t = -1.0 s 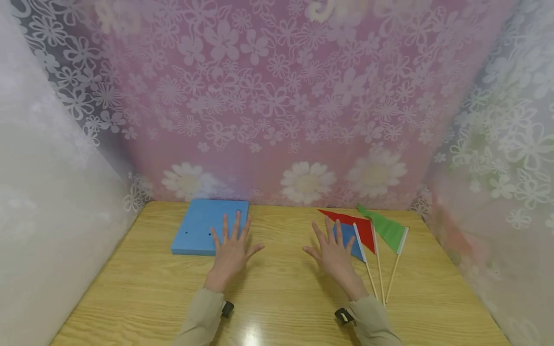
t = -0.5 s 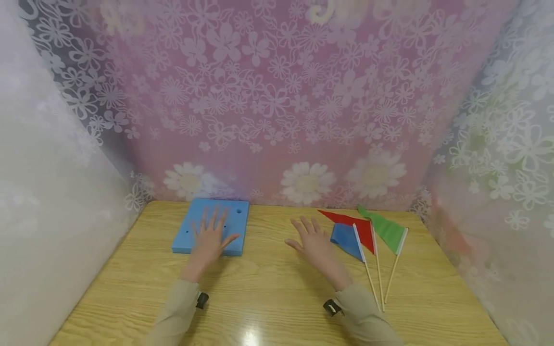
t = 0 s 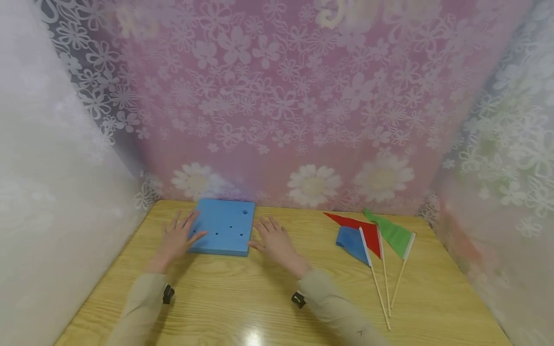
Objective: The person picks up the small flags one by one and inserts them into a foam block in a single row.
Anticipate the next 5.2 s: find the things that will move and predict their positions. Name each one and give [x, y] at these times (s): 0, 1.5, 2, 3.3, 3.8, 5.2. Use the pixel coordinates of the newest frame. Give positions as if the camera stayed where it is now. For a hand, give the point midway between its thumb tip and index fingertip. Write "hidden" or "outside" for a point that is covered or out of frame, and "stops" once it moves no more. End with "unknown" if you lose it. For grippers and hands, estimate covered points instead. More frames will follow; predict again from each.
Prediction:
blue foam block: [222, 227] [231, 229] hidden hidden [266, 236] [292, 245]
left hand: [209, 222] [212, 235] unknown

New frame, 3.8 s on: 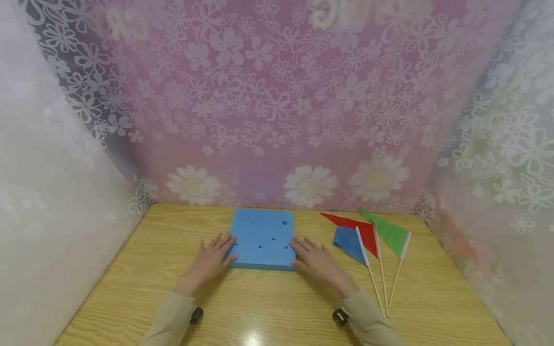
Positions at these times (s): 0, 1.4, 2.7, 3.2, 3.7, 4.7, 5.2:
blue foam block: [262, 238] [289, 247] stops
blue flag on a stick: [355, 245] [355, 245] [355, 245] [355, 245] [353, 243] [344, 214] [310, 195]
left hand: [242, 247] [269, 255] unknown

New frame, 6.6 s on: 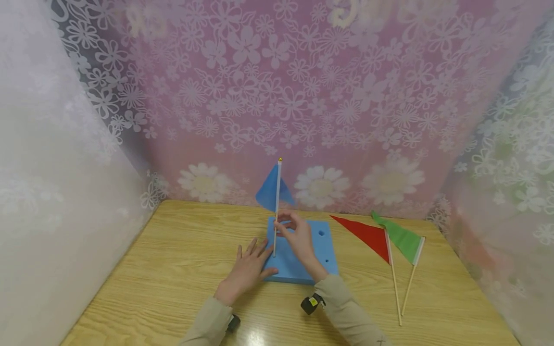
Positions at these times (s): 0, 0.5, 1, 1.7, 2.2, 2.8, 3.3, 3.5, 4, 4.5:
right hand: [280, 219] [279, 222] [278, 230] [279, 228] [277, 227] [275, 226] [279, 227] [281, 227] [319, 221] [374, 228]

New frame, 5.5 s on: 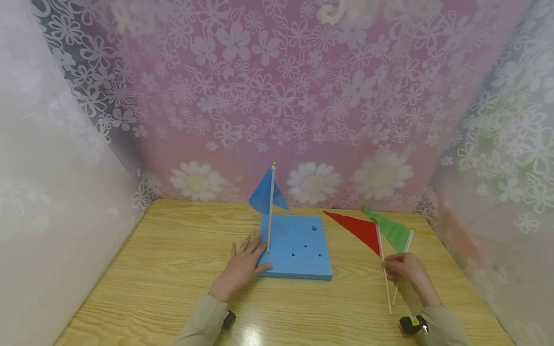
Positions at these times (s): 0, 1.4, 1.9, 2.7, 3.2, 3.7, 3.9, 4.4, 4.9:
red flag on a stick: [369, 233] [370, 216] [358, 200] [320, 183] [301, 181] [290, 185] [289, 188] [288, 192] [289, 194]
right hand: [390, 261] [384, 245] [365, 228] [328, 212] [308, 210] [300, 213] [299, 215] [299, 220] [299, 222]

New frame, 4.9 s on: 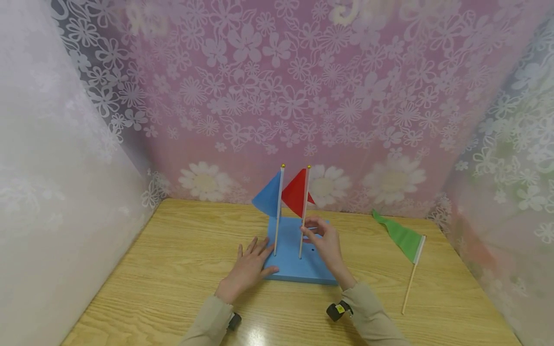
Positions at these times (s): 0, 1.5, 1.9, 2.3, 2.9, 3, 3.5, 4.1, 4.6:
green flag on a stick: [410, 243] [410, 243] [410, 243] [410, 243] [410, 242] [410, 242] [393, 240] [391, 228] [387, 212]
right hand: [307, 225] [372, 230] [409, 242] [422, 253] [416, 267] [416, 268] [411, 271] [407, 257] [392, 241]

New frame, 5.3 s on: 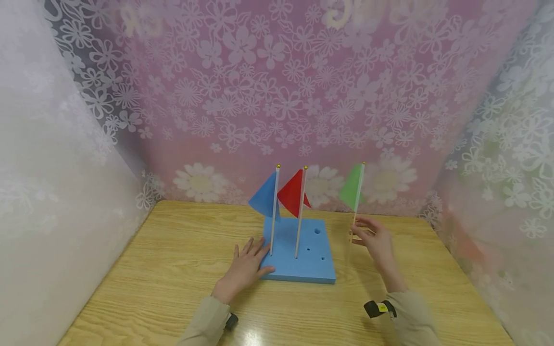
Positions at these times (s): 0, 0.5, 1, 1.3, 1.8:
green flag on a stick: [352, 192] [337, 186] [327, 191] [324, 193] hidden
right hand: [357, 222] [341, 217] [333, 220] [331, 223] unknown

